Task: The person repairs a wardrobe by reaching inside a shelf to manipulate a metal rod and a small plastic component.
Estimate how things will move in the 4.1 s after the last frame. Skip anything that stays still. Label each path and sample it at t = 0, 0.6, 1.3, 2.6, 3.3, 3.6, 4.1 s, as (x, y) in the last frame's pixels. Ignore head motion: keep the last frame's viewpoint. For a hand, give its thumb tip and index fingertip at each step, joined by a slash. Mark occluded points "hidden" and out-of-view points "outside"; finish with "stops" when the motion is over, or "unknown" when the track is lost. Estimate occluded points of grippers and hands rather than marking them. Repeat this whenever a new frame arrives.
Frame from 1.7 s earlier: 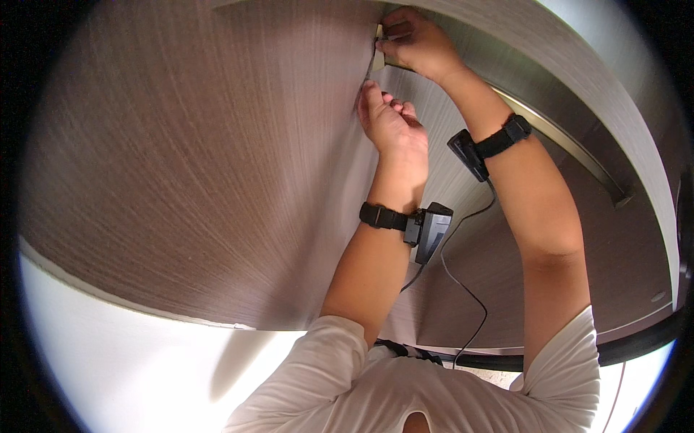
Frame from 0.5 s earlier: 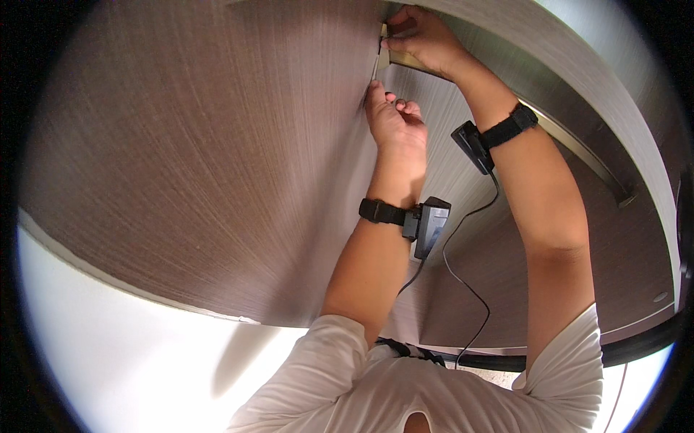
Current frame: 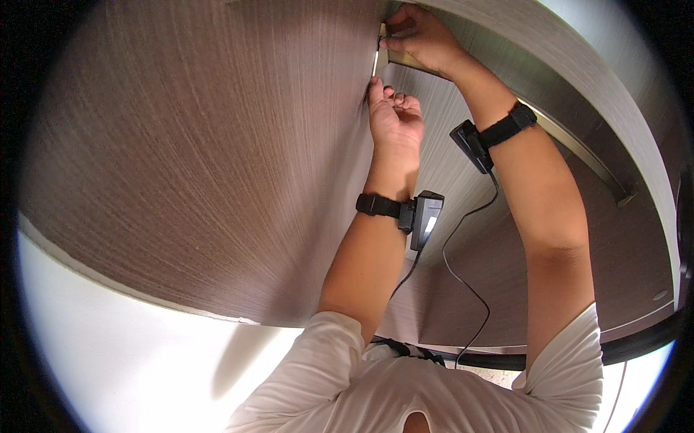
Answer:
left hand: (372, 77)/(382, 94) (372, 75)/(378, 88) (369, 73)/(377, 89) (374, 75)/(377, 76) (396, 84)/(375, 70) (393, 83)/(373, 69) (401, 82)/(380, 68)

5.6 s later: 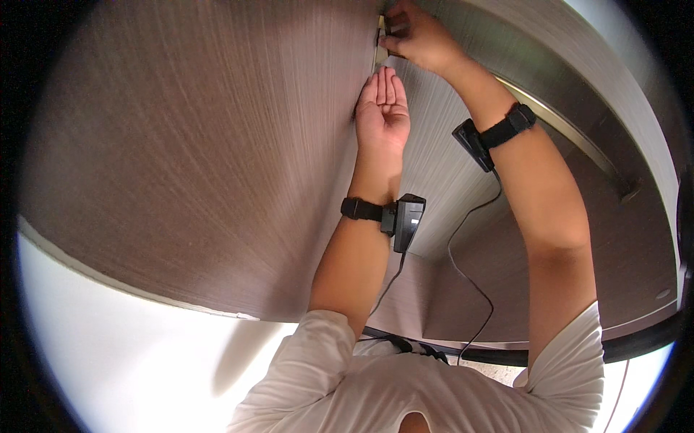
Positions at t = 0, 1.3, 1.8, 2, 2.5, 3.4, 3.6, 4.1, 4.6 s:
left hand: (370, 79)/(377, 71) (370, 79)/(376, 79) (372, 74)/(377, 79) (375, 73)/(380, 78) (373, 72)/(381, 76) (374, 71)/(381, 76) (375, 72)/(381, 77) (377, 69)/(383, 75) (376, 59)/(382, 67)
right hand: (378, 39)/(384, 19) (372, 49)/(377, 31) (373, 42)/(376, 35) (373, 42)/(376, 35) (378, 43)/(380, 26) (383, 48)/(387, 22) stops

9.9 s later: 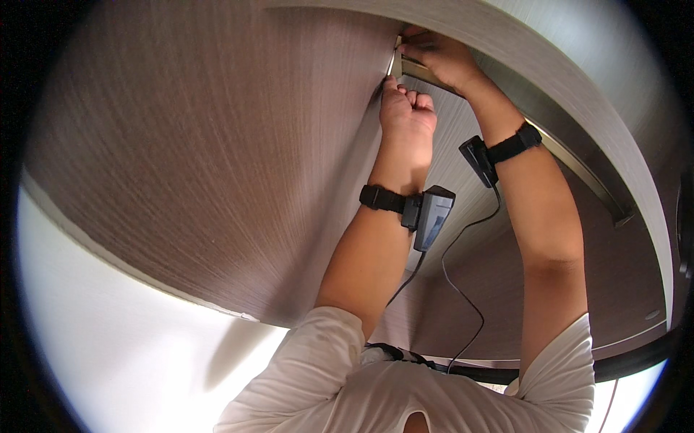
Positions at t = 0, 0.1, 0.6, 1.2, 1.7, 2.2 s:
small metal hex key: (390, 64) (390, 66) (391, 68) (389, 70) (390, 76) (395, 137)
left hand: (390, 76)/(394, 92) (391, 76)/(394, 91) (393, 80)/(398, 91) (391, 88)/(393, 96) (384, 92)/(391, 90) (390, 136)/(392, 137)

